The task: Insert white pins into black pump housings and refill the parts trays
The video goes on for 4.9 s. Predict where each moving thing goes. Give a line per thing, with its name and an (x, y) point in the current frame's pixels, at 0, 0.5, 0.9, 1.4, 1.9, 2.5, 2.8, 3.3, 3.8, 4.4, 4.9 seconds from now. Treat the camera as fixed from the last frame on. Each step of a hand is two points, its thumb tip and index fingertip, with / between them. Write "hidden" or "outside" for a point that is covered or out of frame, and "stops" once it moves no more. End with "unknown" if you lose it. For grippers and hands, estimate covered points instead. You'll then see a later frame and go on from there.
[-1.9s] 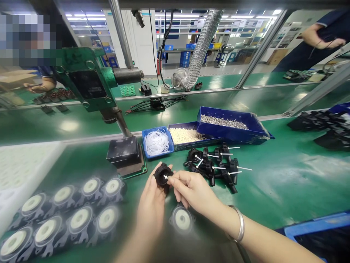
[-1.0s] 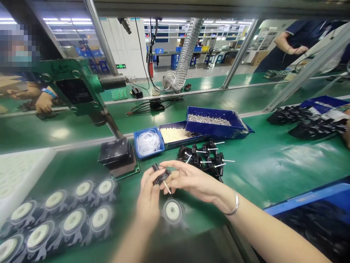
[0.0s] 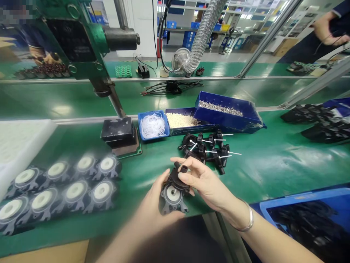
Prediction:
black pump cover with white pin: (180, 179) (177, 190) (175, 192) (171, 194) (119, 115) (120, 114) (122, 118) hidden hidden (191, 177) (198, 180)
black pump base with white rotor: (173, 197) (172, 200) (172, 202) (169, 202) (120, 126) (122, 125) (124, 129) hidden hidden hidden hidden
press lever with red knob: (120, 11) (120, 11) (120, 11) (120, 11) hidden (158, 45) hidden hidden hidden hidden hidden
left hand: (167, 215)/(154, 172) (167, 216)/(153, 175) (167, 217)/(163, 190) (160, 225)/(153, 195) (108, 130)/(95, 116) (110, 128)/(98, 113) (113, 139)/(101, 122) (179, 182)/(179, 179) (181, 180)/(179, 175) (182, 195)/(179, 177) (201, 182)/(202, 182)
right hand: (166, 177)/(169, 175) (160, 200)/(160, 195) (157, 199)/(167, 195) (164, 175)/(165, 168) unknown

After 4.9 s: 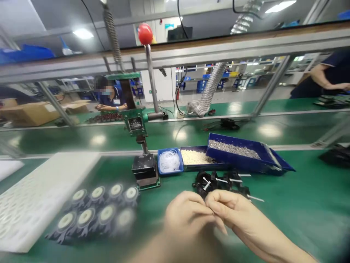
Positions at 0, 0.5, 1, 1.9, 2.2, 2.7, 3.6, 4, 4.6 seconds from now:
black pump base with white rotor: hidden (216, 240) (212, 244) (208, 240) (209, 237) stops
left hand: (200, 218)/(201, 218) (176, 214)/(177, 216) (174, 227)/(180, 224) (176, 235)/(182, 230) (177, 226)/(179, 211) (175, 218)/(177, 208) (173, 210)/(174, 203) (187, 201)/(185, 202) (182, 207)/(185, 211)
right hand: (194, 202)/(198, 215) (209, 194)/(204, 198) (206, 222)/(204, 225) (209, 237)/(197, 225) (229, 190)/(218, 179) (213, 153)/(218, 153) (214, 141)/(217, 144) (191, 203)/(186, 201) (204, 199)/(202, 203)

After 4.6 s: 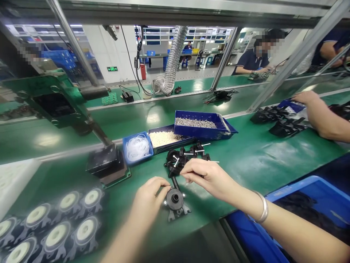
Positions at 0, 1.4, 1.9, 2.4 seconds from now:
black pump base with white rotor: (177, 209) (170, 208) (168, 207) (168, 207)
left hand: (152, 188)/(155, 190) (161, 224)/(158, 190) stops
right hand: (171, 174)/(169, 179) (170, 218)/(162, 218) (172, 217)/(159, 215) (176, 227)/(161, 217)

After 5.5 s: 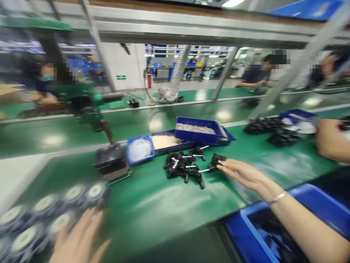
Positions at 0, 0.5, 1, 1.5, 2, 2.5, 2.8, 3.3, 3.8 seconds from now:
black pump cover with white pin: (218, 161) (230, 177) (232, 184) (160, 182) (139, 185) (144, 194) (145, 193) (150, 194) (103, 149)
black pump base with white rotor: (61, 226) (94, 217) (120, 209) (142, 203) (135, 198) (130, 202) (133, 202) (139, 208) (90, 159)
right hand: (209, 167)/(211, 164) (215, 174)/(213, 172) (213, 174)/(209, 171) (152, 185)/(150, 181) (133, 192)/(136, 188) (134, 208)/(139, 202) (134, 207)/(142, 206) (133, 205)/(142, 206) (93, 97)/(102, 80)

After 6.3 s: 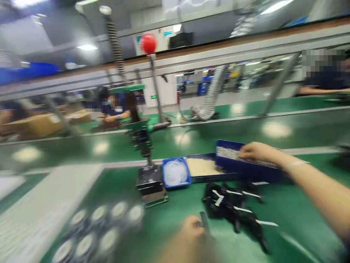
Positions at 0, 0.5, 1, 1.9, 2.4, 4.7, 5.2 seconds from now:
black pump cover with white pin: (201, 228) (205, 236) (211, 246) (211, 246) (209, 247) (214, 253) (214, 253)
black pump base with white rotor: hidden (206, 248) (213, 262) (213, 262) outside outside outside
left hand: outside/(201, 237) outside/(193, 237) (191, 231)/(190, 236) (172, 223)/(170, 221) (174, 245)/(180, 244) unknown
right hand: (216, 149)/(224, 156) (220, 152)/(222, 156) (191, 235)/(198, 240) (206, 222)/(203, 218) (205, 250)/(202, 248) (218, 161)/(219, 165) (191, 232)/(193, 236)

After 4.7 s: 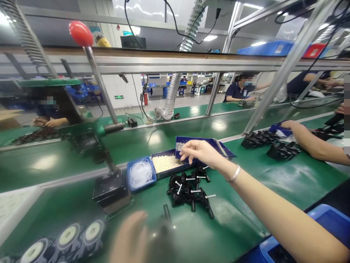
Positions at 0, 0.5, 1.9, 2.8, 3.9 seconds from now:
black pump cover with white pin: (165, 234) (165, 234) (165, 234) (159, 225) (160, 225)
black pump base with white rotor: (166, 247) (166, 247) (166, 247) (152, 239) (151, 239)
right hand: (168, 152)/(169, 155) (145, 220)/(149, 223) (164, 218)/(165, 219) (162, 257)/(148, 250) (166, 254)/(152, 248)

